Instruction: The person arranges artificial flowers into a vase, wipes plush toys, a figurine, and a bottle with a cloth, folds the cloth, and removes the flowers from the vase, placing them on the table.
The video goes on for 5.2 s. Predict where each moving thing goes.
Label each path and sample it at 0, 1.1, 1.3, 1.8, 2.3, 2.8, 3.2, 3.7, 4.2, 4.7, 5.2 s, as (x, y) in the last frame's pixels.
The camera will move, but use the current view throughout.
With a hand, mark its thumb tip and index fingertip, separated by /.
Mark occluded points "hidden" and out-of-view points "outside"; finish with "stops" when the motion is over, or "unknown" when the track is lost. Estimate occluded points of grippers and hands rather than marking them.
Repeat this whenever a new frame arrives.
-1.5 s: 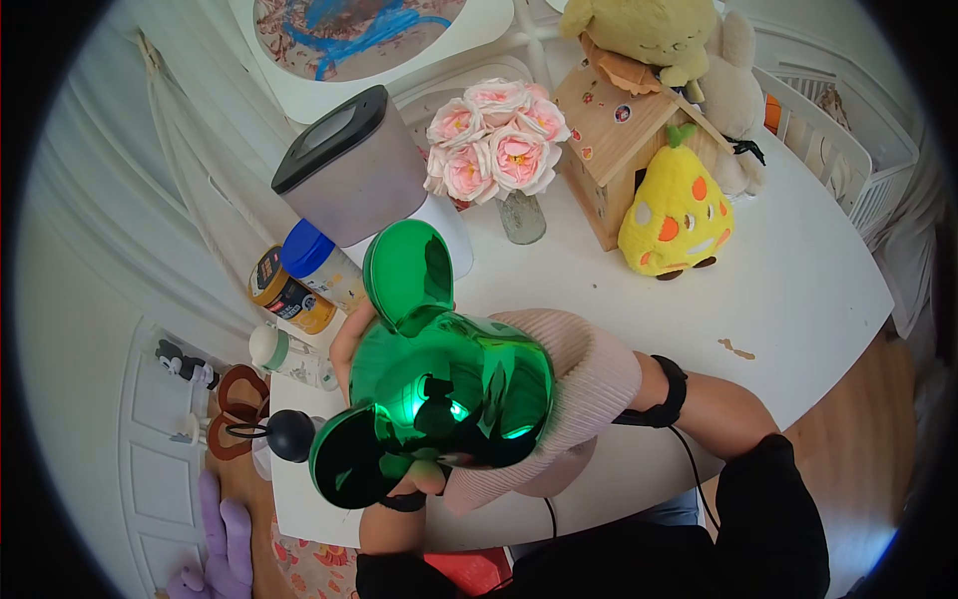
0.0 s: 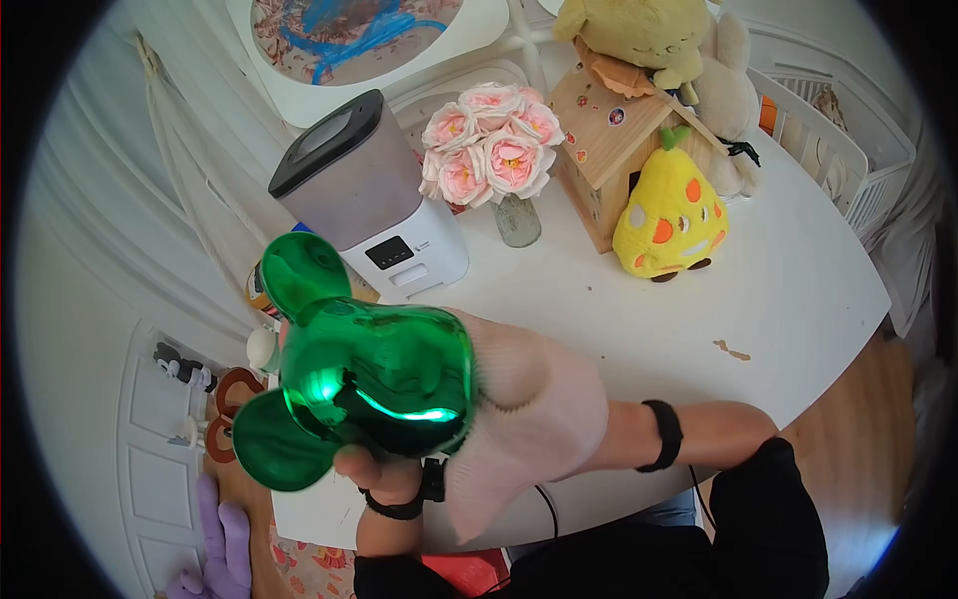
shiny green bear figurine: (401, 382) (428, 407) (407, 399) (381, 370) (346, 364) (374, 379) (431, 384) (445, 377) (457, 360) (478, 352) (488, 350)
pink ribbed cloth: (531, 412) (559, 405) (546, 407) (527, 386) (506, 381) (524, 405) (548, 408) (555, 413) (558, 400) (565, 386) (567, 376)
left hand: (323, 493)/(314, 350) (361, 494)/(296, 331) (348, 488)/(286, 332) (310, 438)/(283, 332) (267, 434)/(262, 360) (318, 466)/(276, 359) (399, 481)/(313, 317) (426, 478)/(330, 310) (483, 454)/(375, 301) (523, 408)/(422, 293) (520, 382)/(448, 299)
right hand: (453, 485)/(385, 353) (506, 435)/(481, 425) (494, 438)/(467, 416) (490, 391)/(476, 356) (483, 350)/(443, 334) (497, 385)/(461, 336) (504, 398)/(475, 333) (516, 421)/(496, 340) (528, 406)/(514, 320) (542, 410)/(534, 325) (526, 385)/(522, 299)

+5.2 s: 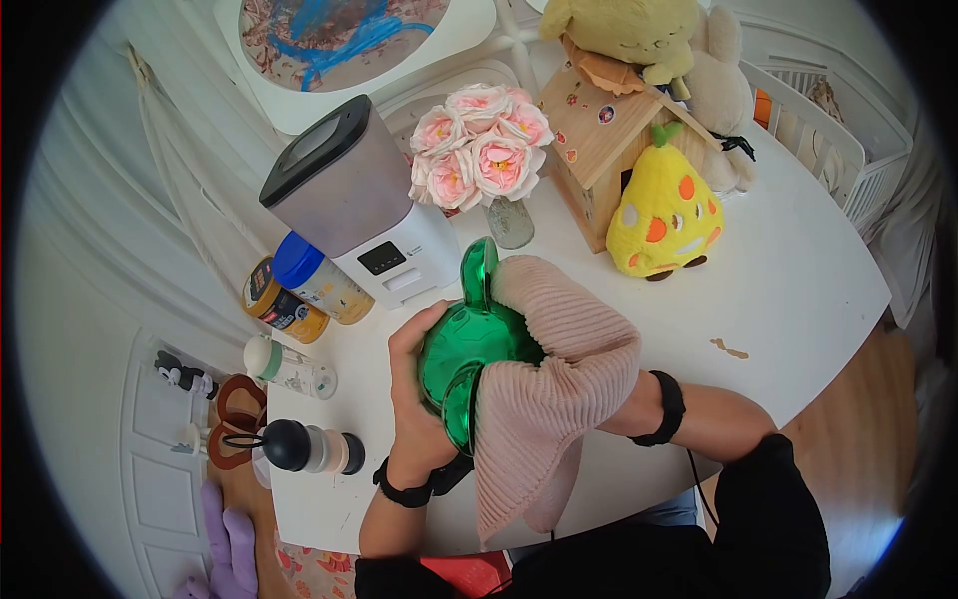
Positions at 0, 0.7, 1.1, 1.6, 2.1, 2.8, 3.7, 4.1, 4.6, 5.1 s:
shiny green bear figurine: (476, 356) (472, 362) (468, 348) (470, 342) (490, 462) (522, 384) (502, 383) (500, 400) (492, 394) (486, 380)
pink ribbed cloth: (557, 382) (584, 384) (537, 431) (550, 424) (591, 285) (626, 364) (675, 253) (679, 393) (653, 416) (653, 416)
left hand: (509, 388)/(435, 307) (510, 435)/(435, 311) (514, 410)/(453, 321) (509, 404)/(456, 318) (522, 472)/(470, 347) (535, 464)/(499, 387) (444, 369)/(434, 321) (428, 369)/(435, 310) (514, 419)/(442, 329) (500, 415)/(440, 327)
right hand: (516, 391)/(510, 305) (500, 440)/(461, 388) (482, 461)/(444, 410) (511, 454)/(463, 407) (552, 322)/(541, 249) (598, 295)/(556, 212) (651, 230)/(644, 190) (674, 393)/(669, 373) (604, 406)/(586, 309) (533, 434)/(510, 309)

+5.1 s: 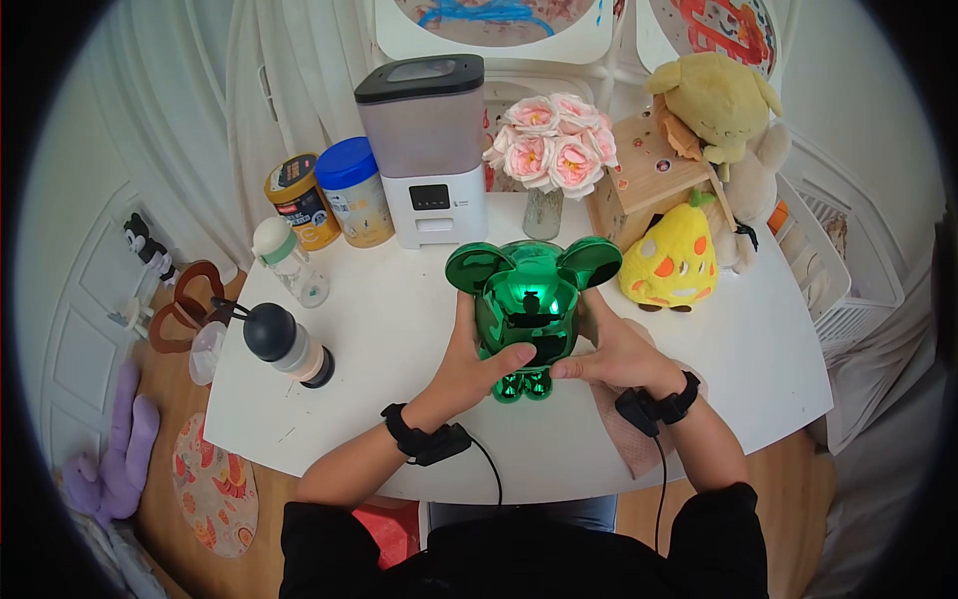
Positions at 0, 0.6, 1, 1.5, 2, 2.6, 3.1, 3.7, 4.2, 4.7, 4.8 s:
shiny green bear figurine: (527, 317) (530, 321) (465, 258) (427, 217) stops
pink ribbed cloth: (632, 397) (632, 397) (632, 397) (632, 397) (632, 397) (632, 397) (633, 398) (651, 302) (541, 271) (561, 289) (522, 308)
bottle with dark domed cap and loop: (290, 347) (290, 347) (290, 347) (290, 347) (290, 347) (290, 347) (297, 348) (509, 336) stops
left hand: (535, 348)/(495, 265) (533, 347)/(494, 270) (460, 261)/(427, 219) (404, 206)/(396, 185) (404, 203)/(393, 191) (278, 360)/(223, 337) (301, 341)/(264, 324) (532, 368)/(495, 296) (548, 366)/(525, 290) (537, 376)/(526, 303) (537, 375)/(537, 304)
right hand: (549, 377)/(555, 273) (532, 385)/(528, 313) (466, 311)/(465, 253) (427, 258)/(435, 204) (426, 260)/(438, 204) (621, 380)/(610, 349) (646, 408)/(650, 370) (703, 286)/(682, 259) (549, 325)/(518, 279) (638, 283)/(600, 286) (560, 331)/(538, 306)

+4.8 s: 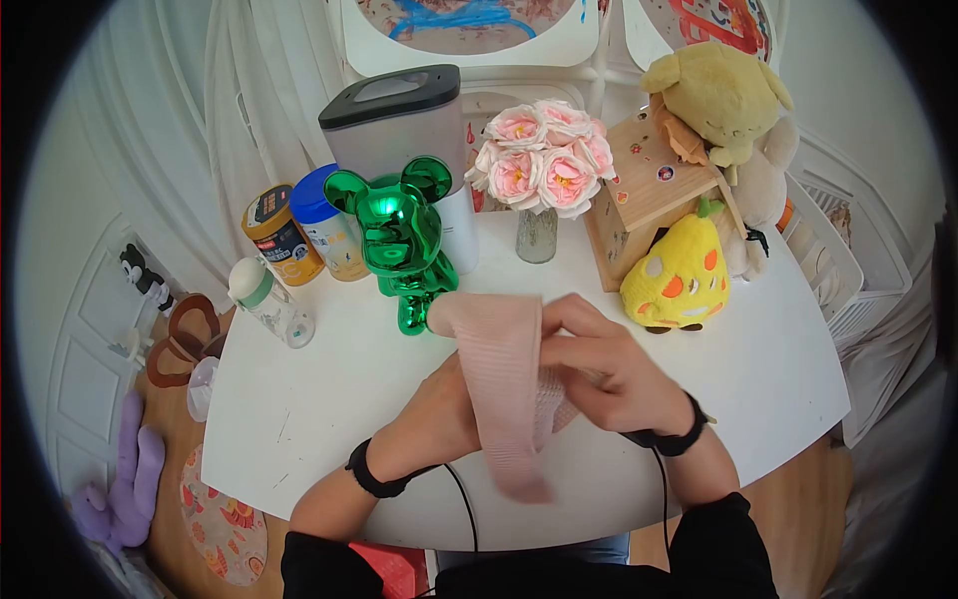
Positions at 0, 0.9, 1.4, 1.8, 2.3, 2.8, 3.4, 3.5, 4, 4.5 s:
pink ribbed cloth: (506, 374) (507, 387) (516, 400) (519, 394) (525, 435) (518, 418) (666, 389) (687, 356) (508, 421) (511, 412)
bottle with dark domed cap and loop: (498, 385) (479, 369) (492, 384) (536, 362) (493, 430) (545, 407) (500, 432) (524, 442) (489, 391) (499, 386)
left hand: (533, 430)/(530, 350) (498, 418)/(484, 390) (500, 430)/(515, 373) (549, 377)/(560, 327) (563, 396)/(584, 351) (579, 423)/(614, 384) (515, 473)/(541, 423) (510, 480)/(543, 414) (492, 422)/(478, 353) (498, 400)/(481, 364)
right hand: (556, 389)/(529, 361) (502, 416)/(485, 355) (489, 430)/(487, 352) (508, 389)/(521, 340) (511, 480)/(488, 432) (498, 427)/(498, 388) (614, 366)/(643, 314) (607, 375)/(629, 315) (495, 443)/(487, 362) (505, 415)/(493, 365)

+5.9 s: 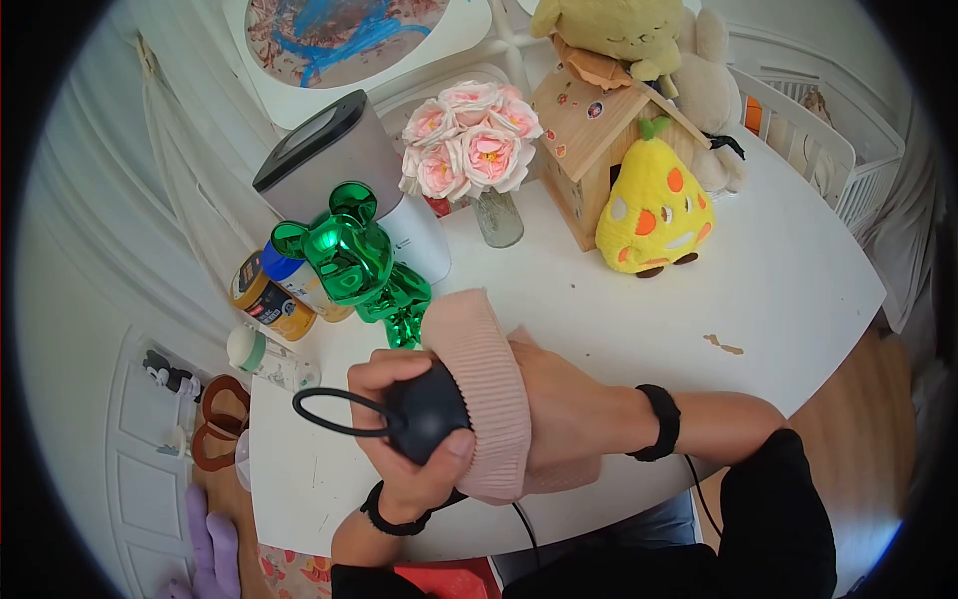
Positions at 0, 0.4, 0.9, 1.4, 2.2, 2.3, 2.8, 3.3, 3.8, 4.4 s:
pink ribbed cloth: (491, 397) (533, 438) (512, 412) (514, 383) (518, 365) (514, 374) (521, 353) (517, 428) (518, 396) (518, 395)
bottle with dark domed cap and loop: (442, 412) (469, 434) (454, 449) (453, 400) (456, 386) (453, 400) (458, 380) (464, 462) (455, 440) (443, 420)
left hand: (463, 429)/(407, 358) (491, 474)/(450, 385) (499, 490)/(436, 389) (487, 431)/(430, 355) (488, 415)/(441, 342) (486, 429)/(442, 350) (494, 424)/(418, 334) (489, 507)/(463, 409) (494, 489)/(443, 391) (472, 461)/(421, 362)
right hand: (476, 459)/(452, 384) (519, 486)/(454, 406) (489, 483)/(442, 409) (479, 432)/(468, 379) (486, 426)/(471, 362) (481, 438)/(463, 373) (480, 422)/(462, 356) (482, 514)/(430, 451) (488, 475)/(441, 373) (483, 467)/(444, 373)

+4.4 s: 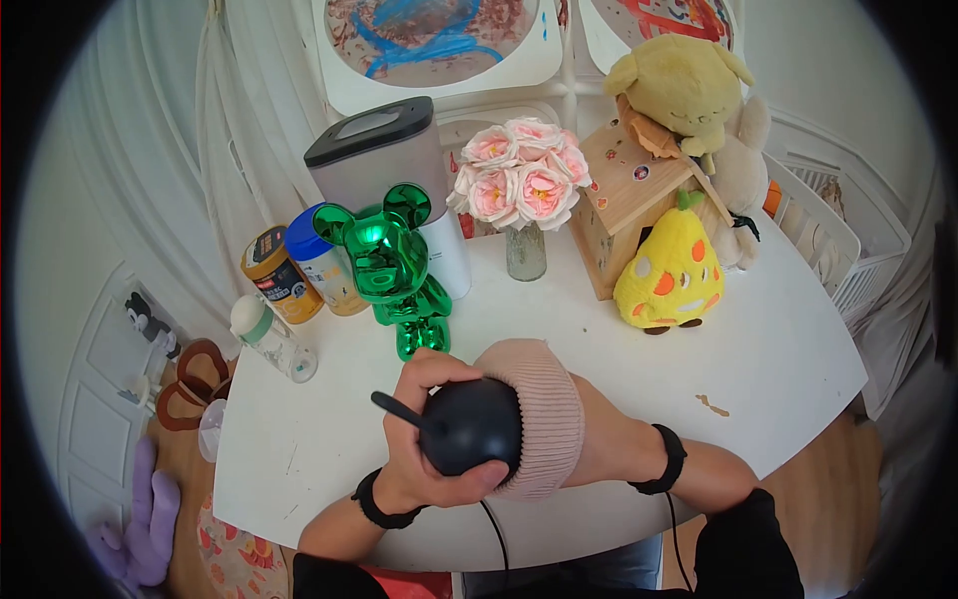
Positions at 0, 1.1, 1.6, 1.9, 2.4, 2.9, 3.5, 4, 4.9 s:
pink ribbed cloth: (546, 416) (548, 462) (549, 455) (558, 414) (547, 440) (546, 442) (545, 446) (523, 450) (525, 437)
bottle with dark domed cap and loop: (481, 428) (473, 448) (465, 449) (477, 396) (480, 397) (480, 442) (470, 413) (472, 377) (469, 398)
left hand: (503, 470)/(466, 370) (462, 491)/(456, 369) (463, 517)/(451, 385) (498, 463)/(422, 333) (475, 469)/(408, 334) (480, 527)/(443, 364) (457, 447)/(422, 324) (452, 383)/(406, 307) (490, 421)/(407, 317)
right hand: (498, 480)/(482, 385) (515, 500)/(474, 427) (495, 505)/(467, 437) (501, 459)/(490, 375) (489, 471)/(473, 405) unknown

